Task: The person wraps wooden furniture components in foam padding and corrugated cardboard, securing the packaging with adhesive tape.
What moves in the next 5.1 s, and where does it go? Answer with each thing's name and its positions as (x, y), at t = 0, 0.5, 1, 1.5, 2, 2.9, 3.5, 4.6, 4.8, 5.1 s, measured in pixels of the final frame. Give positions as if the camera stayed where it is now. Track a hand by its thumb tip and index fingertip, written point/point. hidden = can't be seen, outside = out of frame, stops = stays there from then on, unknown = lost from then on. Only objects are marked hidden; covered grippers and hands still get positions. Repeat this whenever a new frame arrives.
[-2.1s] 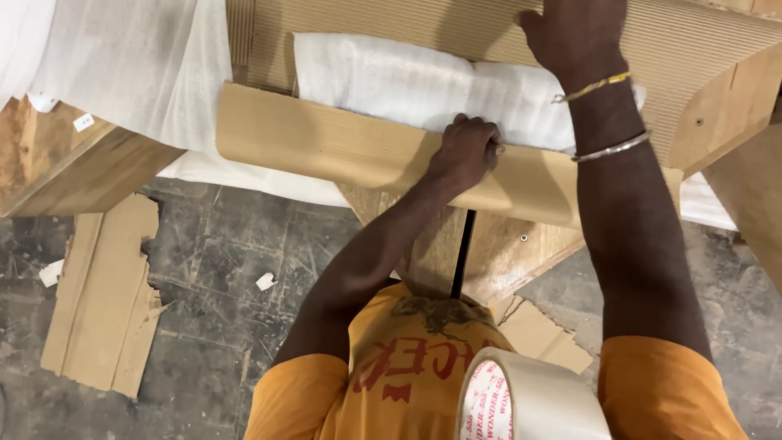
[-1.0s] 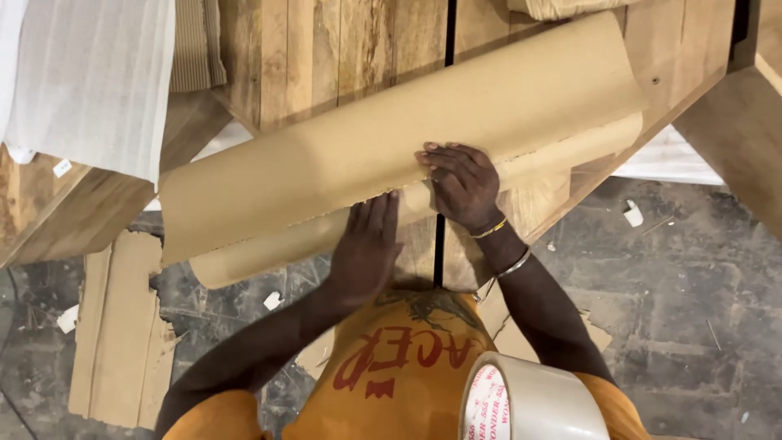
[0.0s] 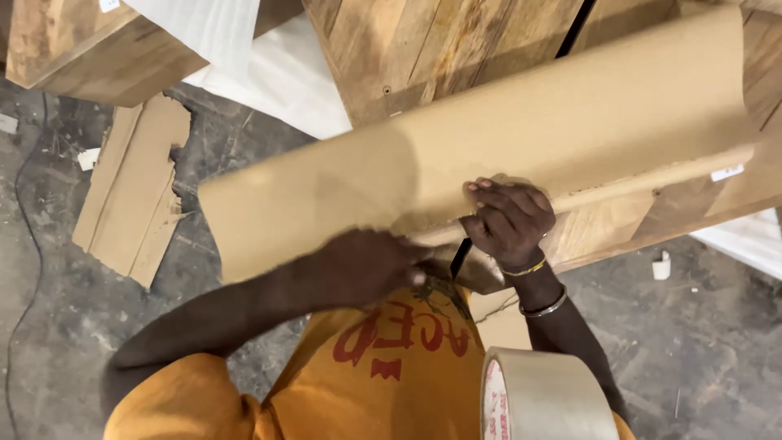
long parcel of brown corrugated cardboard around a foam-wrapped part: (477, 153) (460, 149) (448, 160) (423, 158) (437, 169) (467, 192) (460, 210) (402, 324) (398, 349) (394, 379)
roll of clear packing tape: (547, 403) (547, 403) (507, 342) (453, 181) (462, 193) (461, 311) (454, 305) (388, 374) (395, 384) (395, 339)
left hand: (413, 273)/(418, 240) (412, 192)/(376, 110) (411, 190)/(372, 111) (419, 181)/(353, 98) (405, 183)/(408, 103) (417, 167)/(437, 111) (431, 162)/(440, 133) (340, 285)/(366, 257) (337, 310)/(361, 283) (349, 342)/(370, 312)
right hand: (478, 198)/(480, 203) (464, 207)/(462, 201) (450, 296)/(452, 283) (427, 147)/(424, 142) (429, 146)/(435, 150) (443, 276)/(445, 271) (448, 281)/(475, 267) (363, 399)/(391, 368) (374, 391)/(386, 373) (374, 359)/(379, 344)

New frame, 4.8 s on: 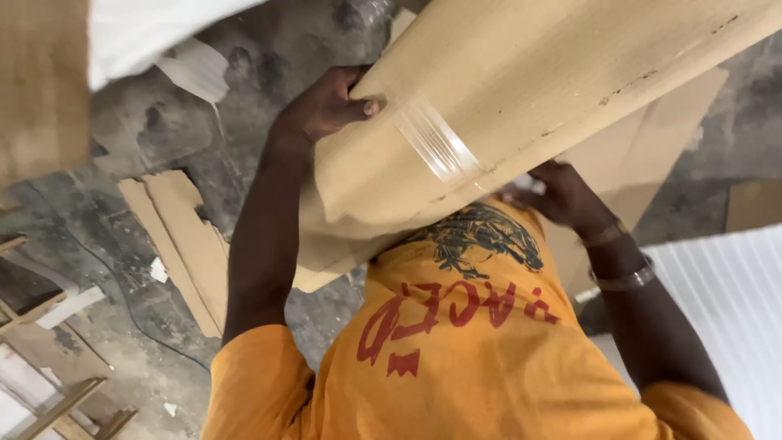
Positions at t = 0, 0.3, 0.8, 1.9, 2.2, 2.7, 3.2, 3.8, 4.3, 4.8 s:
long parcel of brown corrugated cardboard around a foam-wrapped part: (495, 104) (518, 148) (556, 166) (538, 137) (514, 118) outside outside outside outside outside
roll of clear packing tape: (525, 186) (486, 138) (428, 68) outside outside outside outside outside outside outside
left hand: (384, 107)/(394, 80) (430, 142)/(431, 109) (441, 145)/(443, 128) (458, 133)/(478, 49) (465, 91)/(482, 1) outside outside outside outside outside
right hand: (506, 196)/(505, 164) (483, 190)/(476, 168) (503, 114)/(503, 83) (491, 100)/(503, 53) (592, 255)/(595, 240) outside outside outside outside outside

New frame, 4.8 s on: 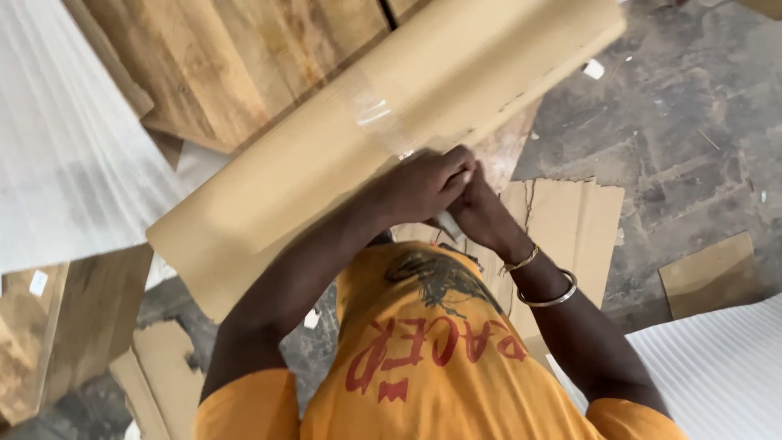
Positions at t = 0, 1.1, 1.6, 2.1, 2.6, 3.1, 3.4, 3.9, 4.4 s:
long parcel of brown corrugated cardboard around a foam-wrapped part: (385, 122) (364, 131) (362, 135) (351, 136) (384, 162) (397, 181) (400, 160) (396, 152) (401, 171)
roll of clear packing tape: (447, 222) (456, 256) (492, 45) stops
left hand: (470, 181)/(472, 174) (437, 178)/(433, 178) (442, 197)/(429, 177) (332, 231)/(321, 221) (335, 275)/(334, 264) (314, 328)/(315, 300) (313, 295)/(325, 292) (325, 279)/(341, 325) (331, 276)/(331, 314)
right hand: (444, 195)/(446, 169) (449, 324)/(438, 303) unknown

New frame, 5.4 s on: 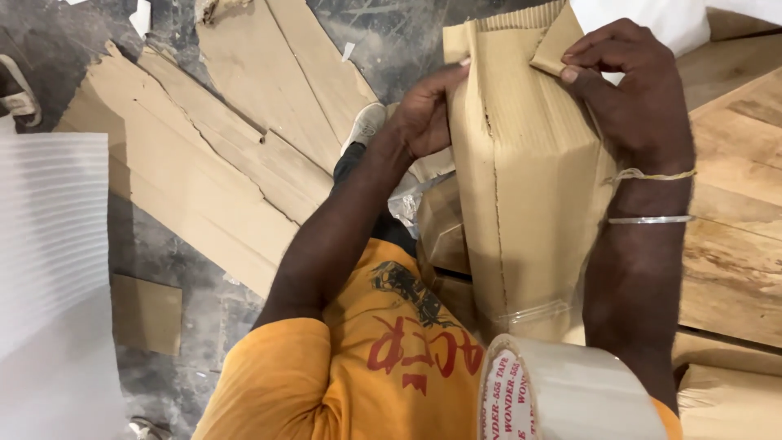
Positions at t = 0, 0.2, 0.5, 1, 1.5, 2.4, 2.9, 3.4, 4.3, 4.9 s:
long parcel of brown corrugated cardboard around a foam-wrapped part: (532, 269) (535, 267) (532, 267) (529, 268) (532, 260) (536, 258) (526, 275) (530, 279) (518, 281) (519, 285)
left hand: (463, 63)/(497, 65) (453, 47)/(499, 57) (491, 53)/(506, 66) (499, 77)/(503, 44) (464, 47)/(486, 59) (508, 89)/(530, 53) (478, 196)/(474, 62) (478, 193)/(488, 78) (458, 114)/(458, 122) (482, 148)/(472, 151)
right hand: (565, 80)/(568, 70) (564, 72)/(571, 59) (565, 82)/(568, 70) (540, 97)/(559, 80) (500, 122)/(546, 78) (539, 97)/(541, 94) (524, 106)/(530, 109) (554, 59)/(570, 8) (504, 113)/(526, 117) (503, 127)/(530, 97)

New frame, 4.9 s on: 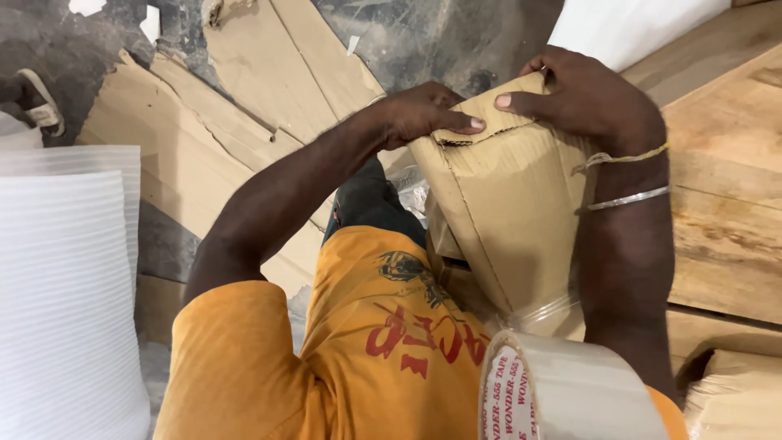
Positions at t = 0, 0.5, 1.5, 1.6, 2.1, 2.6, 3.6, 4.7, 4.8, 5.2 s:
long parcel of brown corrugated cardboard around a foam-wrapped part: (525, 269) (554, 261) (505, 226) (506, 221) (524, 242) (525, 247) (546, 287) (584, 329) (592, 334) (593, 330)
roll of clear packing tape: (566, 397) (566, 397) (601, 183) (602, 192) (596, 232) (569, 235) (523, 210) (510, 201) (534, 252) (568, 386)
left hand: (482, 131)/(473, 136) (480, 131)/(476, 133) (480, 129)/(453, 94) (483, 132)/(453, 88) (486, 137)/(477, 105) (482, 144)/(465, 144) (486, 152)/(494, 158) (487, 230)/(530, 129) (491, 232)/(536, 127) (491, 228)/(535, 134)
right hand: (503, 108)/(531, 76) (624, 187)/(627, 188) (534, 131)/(507, 107) (519, 125)/(509, 116) (511, 141)/(527, 162) (510, 100)/(549, 99) (536, 96)/(535, 90) (543, 212)/(537, 199) (566, 271)/(557, 254) (579, 379)/(572, 370)

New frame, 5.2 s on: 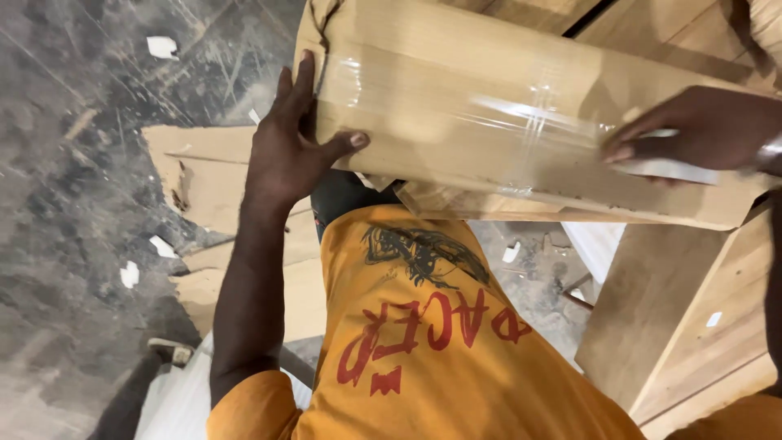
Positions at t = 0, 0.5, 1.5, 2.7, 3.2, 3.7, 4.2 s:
long parcel of brown corrugated cardboard around a foam-wrapped part: (538, 116) (548, 130) (569, 156) (435, 141) (383, 163) (426, 161) (425, 158)
roll of clear packing tape: (666, 156) (600, 152) (655, 115) (361, 80) (374, 137) (360, 152) (355, 157)
left hand: (367, 146)/(303, 51) (488, 178)/(492, 109) (592, 155)/(640, 62) (386, 166)/(314, 141) (399, 218)/(361, 211) (452, 190)/(447, 163) (449, 181)/(445, 156)
right hand: (603, 158)/(599, 156) (580, 157)/(577, 156) (575, 179)/(610, 217) (418, 103)/outside (408, 121)/(376, 38) outside (761, 13)/outside

